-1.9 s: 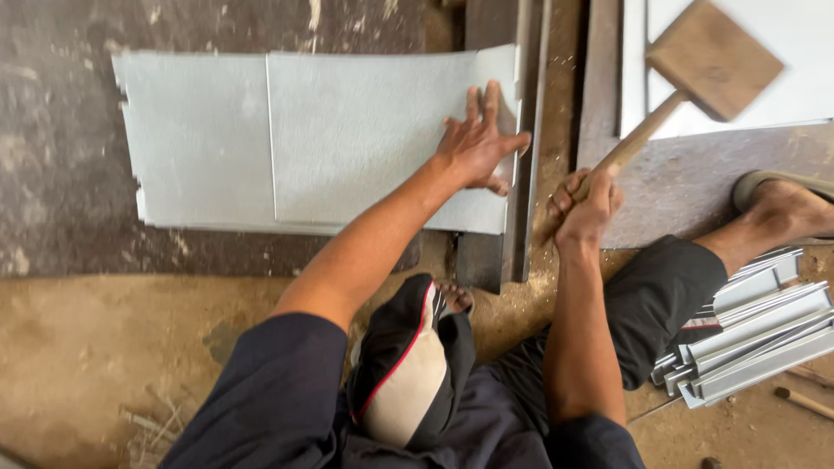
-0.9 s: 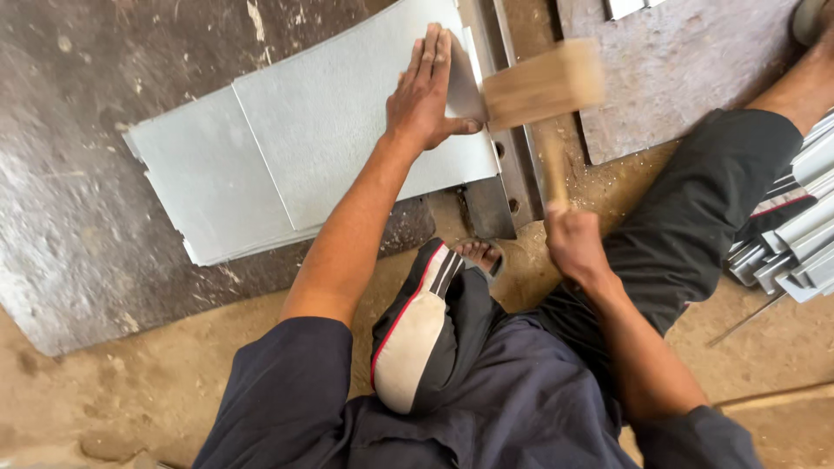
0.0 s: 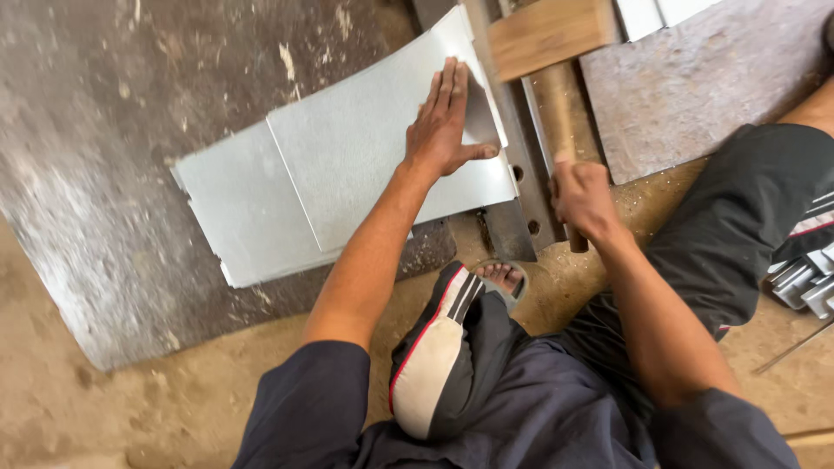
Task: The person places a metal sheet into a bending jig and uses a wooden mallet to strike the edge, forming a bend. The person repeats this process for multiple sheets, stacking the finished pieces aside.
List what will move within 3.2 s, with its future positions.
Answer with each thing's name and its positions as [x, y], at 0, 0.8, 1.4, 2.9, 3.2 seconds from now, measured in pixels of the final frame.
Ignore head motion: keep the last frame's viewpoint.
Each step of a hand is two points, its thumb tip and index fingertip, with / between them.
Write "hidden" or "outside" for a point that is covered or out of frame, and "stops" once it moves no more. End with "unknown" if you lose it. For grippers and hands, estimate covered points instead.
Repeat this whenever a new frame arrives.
wooden mallet: [547, 35] [569, 100] [651, 116] [644, 123] [644, 123]
galvanized metal sheet: [387, 141] [388, 140] [370, 125] [360, 214] [343, 228]
left hand: [491, 161]/[464, 67] [495, 154]/[468, 60] [367, 181]/[382, 162] [346, 189]/[326, 119] [311, 213]/[289, 141]
right hand: [586, 154]/[573, 184] [593, 210]/[584, 238] [609, 188]/[632, 175] [374, 211]/[363, 192] [406, 189]/[411, 199]

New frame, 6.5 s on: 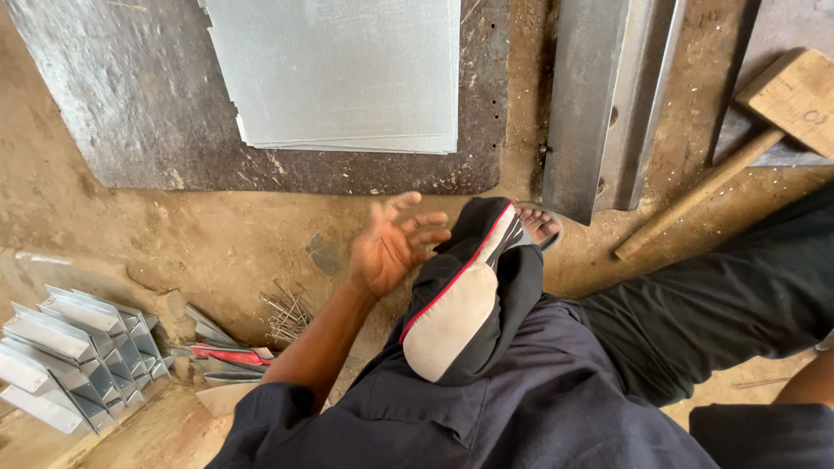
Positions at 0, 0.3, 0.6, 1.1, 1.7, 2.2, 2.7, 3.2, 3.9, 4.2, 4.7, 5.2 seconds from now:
galvanized metal sheet: [339, 65] [339, 65] [339, 65] [339, 65] [321, 82] [325, 83] [310, 68] [364, 78] [347, 151] [355, 155] [528, 62] outside
left hand: [374, 199]/[416, 196] [428, 153]/[425, 137] [440, 154]/[429, 146] [441, 149]/[430, 145] [442, 150]/[432, 147] [444, 152]/[433, 148] [412, 143]/[417, 138] [330, 121]/[275, 104] [271, 146]/[244, 137] [273, 144]/[248, 141] [395, 69]/[369, 60] [367, 38]/[301, 15]

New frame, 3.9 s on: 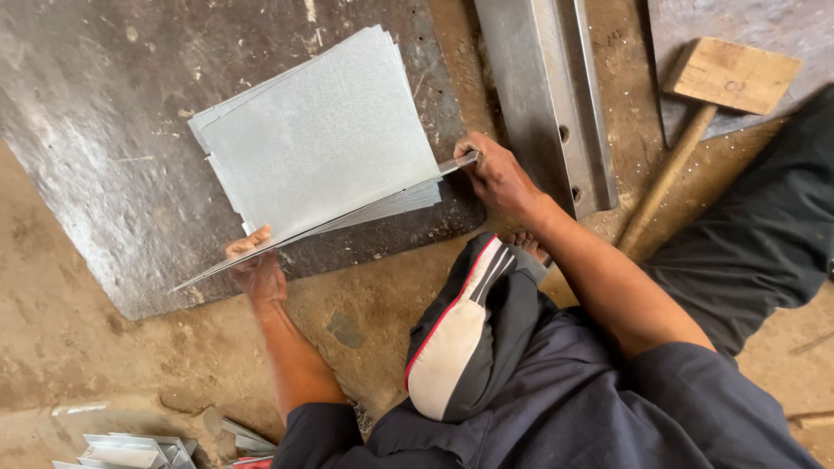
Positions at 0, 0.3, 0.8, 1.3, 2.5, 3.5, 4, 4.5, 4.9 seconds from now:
wooden mallet: [732, 77] [732, 77] [732, 77] [732, 77] [627, 103] outside [668, 78] [637, 99] outside
galvanized metal sheet: [332, 219] [335, 222] [450, 109] [414, 82] [395, 113] [396, 111] [398, 114] [400, 106] [401, 100]
left hand: [273, 243]/[248, 241] [275, 241]/[251, 244] [366, 149]/[343, 148] [336, 131]/[278, 129] [535, 85]/[519, 50] [540, 85]/[520, 53] [537, 84]/[536, 42] unknown
right hand: [468, 171]/[463, 159] [471, 181]/[463, 165] [569, 119]/[591, 123] [547, 82]/[561, 107] [644, 223]/[635, 256] [684, 265]/[661, 264] [657, 224]/[645, 247] [664, 215]/[644, 244] [626, 100]/[617, 133]

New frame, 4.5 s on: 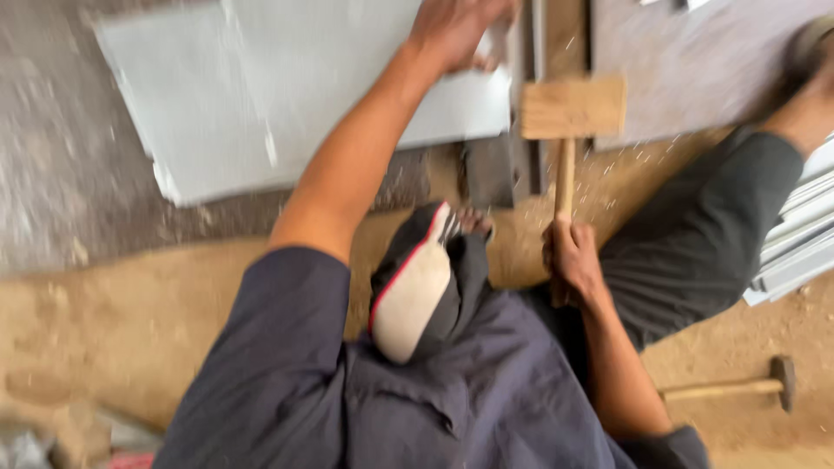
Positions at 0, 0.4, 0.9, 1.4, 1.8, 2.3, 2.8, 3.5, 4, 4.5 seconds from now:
wooden mallet: [572, 108] outside outside outside outside outside outside [731, 64] outside outside
galvanized metal sheet: [363, 62] [368, 56] [368, 61] [367, 63] [371, 63] [373, 60] [368, 55] [364, 61] [375, 49] [375, 49]
right hand: [587, 208]/[568, 233] [568, 99]/[557, 129] [591, 47]/[566, 81] [571, 70]/[565, 106] [607, 39]/[592, 71] [592, 45]/[575, 88] [585, 136]/[575, 173] [595, 184]/[568, 210] [587, 122]/[563, 154] [583, 90]/[564, 116]

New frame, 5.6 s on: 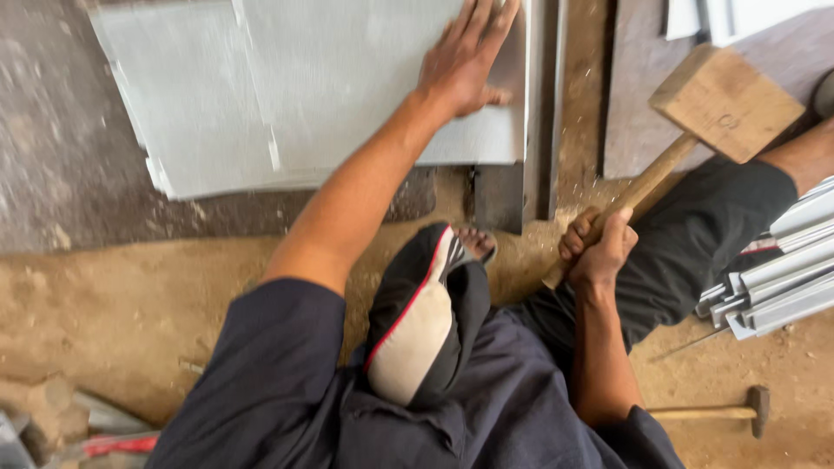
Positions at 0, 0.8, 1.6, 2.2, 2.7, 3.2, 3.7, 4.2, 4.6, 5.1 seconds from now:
wooden mallet: [726, 104] [577, 132] [634, 131] [777, 233] [635, 136] [714, 186] [598, 58] outside outside outside
galvanized metal sheet: [378, 72] [373, 73] [370, 87] [370, 86] [371, 80] [369, 79] [384, 69] [391, 81] stops
left hand: [505, 99]/outside [511, 90]/[534, 35] [518, 92]/[505, 72] [518, 92]/[516, 58] [516, 95]/[516, 54] [507, 99]/[511, 54] [520, 130]/[547, 47] [527, 140]/[556, 60] [527, 143]/[555, 65] [526, 143]/[554, 67]
right hand: [596, 208]/[574, 233] [566, 227]/[556, 260] [580, 258]/[569, 275] [589, 253]/[578, 265] [592, 259]/[566, 275] [588, 268]/[564, 284] [576, 169]/[560, 202] [605, 120]/[588, 155] [596, 122]/[579, 162] [603, 112]/[590, 150]

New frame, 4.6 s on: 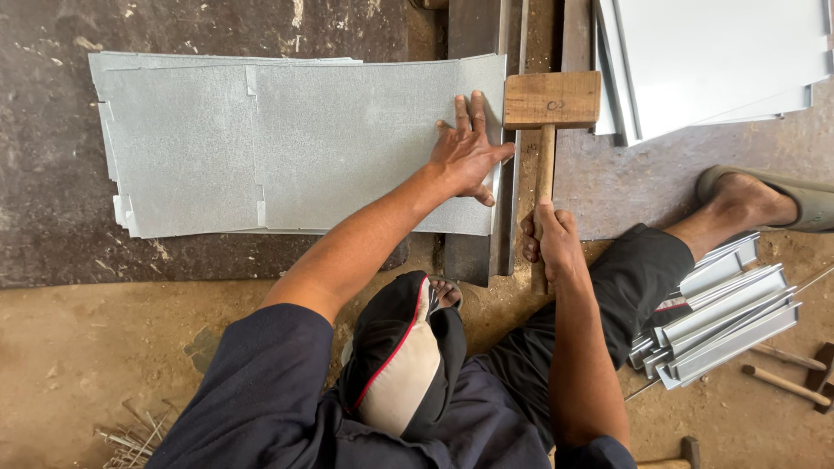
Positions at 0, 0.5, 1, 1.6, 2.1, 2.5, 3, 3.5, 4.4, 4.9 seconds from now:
wooden mallet: [551, 100] [581, 49] [558, 87] [561, 57] [610, 142] [536, 192] [661, 186] [639, 134] [535, 136] [578, 204]
left hand: [489, 207]/[512, 148] [489, 207]/[511, 150] [486, 210]/[507, 151] [481, 210]/[502, 154] [466, 196]/[469, 105] [462, 199]/[470, 108] [466, 197]/[478, 107] [463, 200]/[474, 108] [460, 195]/[472, 103] [454, 192]/[467, 107]
right hand: [545, 195]/[533, 226] [553, 187]/[543, 216] [547, 207]/[535, 237] [571, 170]/[551, 194] [553, 255]/[536, 274] [535, 289]/[521, 311] [547, 248]/[526, 264] [552, 205]/[531, 231] [543, 234]/[524, 256] [528, 289]/[513, 311]

